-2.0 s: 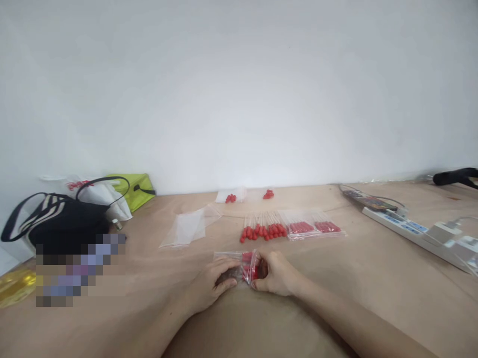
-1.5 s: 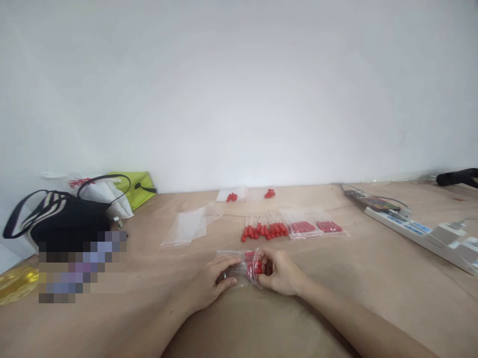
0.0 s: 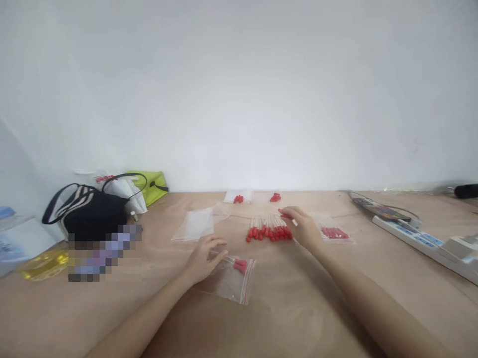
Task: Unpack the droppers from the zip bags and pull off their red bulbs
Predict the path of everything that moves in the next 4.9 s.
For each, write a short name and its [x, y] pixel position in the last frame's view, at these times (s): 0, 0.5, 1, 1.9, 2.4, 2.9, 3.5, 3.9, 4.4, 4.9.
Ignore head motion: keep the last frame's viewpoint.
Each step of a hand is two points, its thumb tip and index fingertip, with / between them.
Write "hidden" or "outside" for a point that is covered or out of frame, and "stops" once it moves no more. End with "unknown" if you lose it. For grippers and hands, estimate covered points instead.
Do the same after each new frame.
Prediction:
clear zip bag: [228, 279] [230, 281] [230, 281] [232, 276] [232, 277] [232, 275] [229, 275] [222, 279] [191, 228] [191, 230]
bunch of red-bulb droppers: [285, 220] [282, 224] [279, 228] [285, 229] [285, 229] [285, 229] [285, 229] hidden hidden hidden
bunch of red-bulb droppers: [236, 265] [236, 265] [236, 265] [238, 267] [252, 267] [256, 265] [263, 260] [286, 240] [279, 227] [278, 229]
left hand: [225, 250]/[228, 245] [257, 241]/[258, 222] [249, 242]/[251, 228] [234, 274]/[240, 256] [233, 275]/[238, 254] [232, 274]/[233, 253] [223, 258]/[228, 255] [226, 264]/[221, 262] [183, 222]/[178, 220] [262, 236]/[259, 233]
right hand: [284, 217]/[279, 214] [270, 234]/[257, 227] [281, 237]/[276, 234] [241, 280]/[246, 268] [257, 276]/[252, 270] [267, 266]/[262, 262] [264, 264]/[262, 259] [297, 236]/[293, 232] [279, 222]/[273, 219] [272, 234]/[271, 227]

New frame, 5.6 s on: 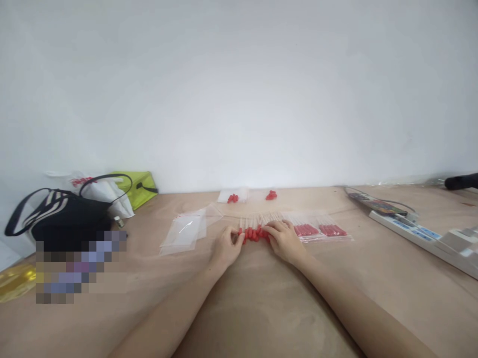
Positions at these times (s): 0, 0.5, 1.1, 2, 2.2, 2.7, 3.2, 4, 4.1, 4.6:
clear zip bag: [305, 227] [305, 227] [302, 229] [240, 301] [239, 300] [238, 301] [230, 294] [230, 296] [230, 295] [229, 302]
left hand: [242, 234]/[238, 237] [249, 246]/[244, 230] [250, 246]/[243, 227] [213, 255]/[217, 250] [242, 290]/[248, 273] [251, 275]/[260, 277] [251, 277]/[251, 278] [255, 284]/[257, 287] [256, 287]/[255, 293] [250, 281]/[252, 286]
right hand: [271, 235]/[262, 231] [268, 233]/[271, 228] [312, 234]/[307, 234] [263, 267]/[265, 278] [256, 278]/[265, 284] [251, 284]/[263, 290] [258, 278]/[259, 282] [260, 288]/[262, 296] [261, 289]/[262, 297] [263, 295]/[267, 300]

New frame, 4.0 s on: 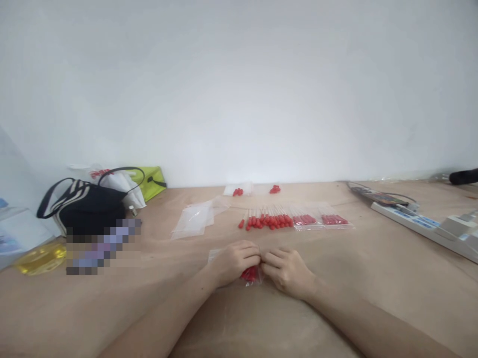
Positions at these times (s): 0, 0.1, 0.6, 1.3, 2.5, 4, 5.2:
bunch of red-bulb droppers: hidden hidden hidden [252, 261] [255, 258] hidden [238, 223]
left hand: [260, 263]/[262, 267] [261, 265]/[259, 272] [255, 259]/[257, 265] [241, 273]/[246, 254] [242, 267]/[248, 256] unknown
right hand: [265, 265]/[266, 274] [265, 266]/[267, 275] [267, 272]/[271, 278] [263, 286]/[263, 257] [268, 268]/[264, 265] [282, 247]/[278, 250] [260, 271]/[259, 260]

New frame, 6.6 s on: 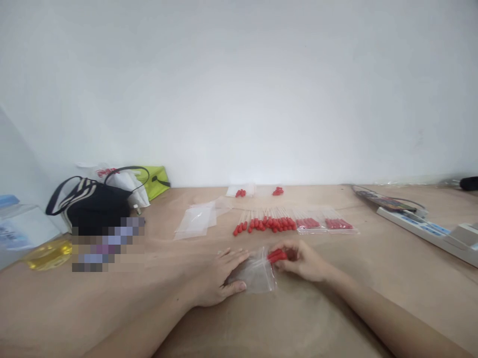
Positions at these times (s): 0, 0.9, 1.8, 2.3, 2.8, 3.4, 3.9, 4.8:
clear zip bag: [249, 273] [244, 274] [244, 274] [244, 274] [244, 274] [248, 277] [206, 244] [181, 233]
bunch of red-bulb droppers: [272, 258] [277, 231] [237, 220] [236, 220] [235, 220] hidden hidden hidden
left hand: [246, 286]/[252, 255] [258, 235]/[263, 246] [251, 209]/[249, 210] unknown
right hand: [275, 266]/[270, 258] [281, 239]/[274, 234] [278, 258]/[271, 256] [279, 257]/[273, 257] [278, 259]/[273, 261] [266, 292]/[251, 274] [298, 228]/[295, 228] [313, 226]/[312, 230]

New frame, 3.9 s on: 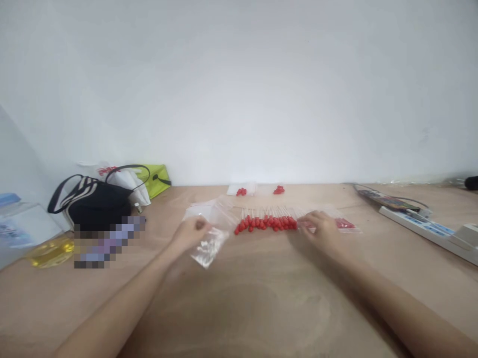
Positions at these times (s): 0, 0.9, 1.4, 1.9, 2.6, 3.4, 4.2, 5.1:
clear zip bag: [207, 244] [181, 233] stops
clear zip bag: [306, 221] [306, 221] [308, 220] [293, 233] [253, 266] [250, 271] [242, 274] [246, 270]
left hand: [211, 227]/[207, 232] [210, 234]/[205, 223] [209, 235]/[206, 223] [208, 233]/[205, 222] [253, 283]/[257, 249] [267, 257]/[267, 262] [259, 253]/[260, 260] [243, 281]/[250, 255]
right hand: [299, 228]/[296, 228] [314, 225]/[313, 229] [316, 227]/[305, 225] unknown

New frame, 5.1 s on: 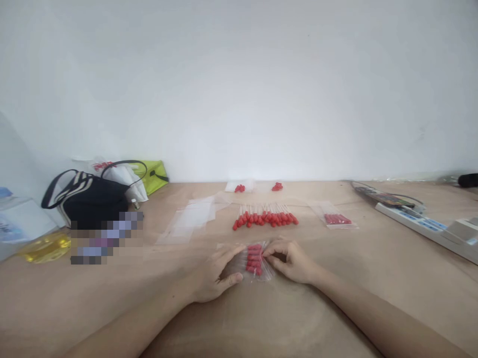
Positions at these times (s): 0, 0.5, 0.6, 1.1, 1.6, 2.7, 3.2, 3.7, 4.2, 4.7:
clear zip bag: [243, 263] [246, 256] [246, 255] [248, 257] [248, 257] [251, 255] [249, 253] [249, 254] [249, 255] [251, 257]
bunch of red-bulb droppers: [250, 262] [254, 254] [256, 253] [263, 252] [268, 254] [279, 254] [317, 210] [297, 219] stops
left hand: [240, 275]/[247, 249] [246, 258]/[251, 241] [246, 258]/[251, 242] [245, 258]/[251, 245] [245, 257]/[250, 244] [243, 255]/[246, 244] [241, 258]/[245, 242] [242, 261]/[247, 243] [242, 260]/[248, 242] [244, 267]/[251, 250]
right hand: [270, 259]/[263, 261] [260, 265]/[257, 250] [261, 262]/[257, 252] [270, 262]/[269, 247] [270, 265]/[268, 254] [283, 261]/[283, 254] [321, 213]/[319, 212] [299, 217]/[299, 220] [300, 218]/[299, 220] [263, 254]/[263, 249]

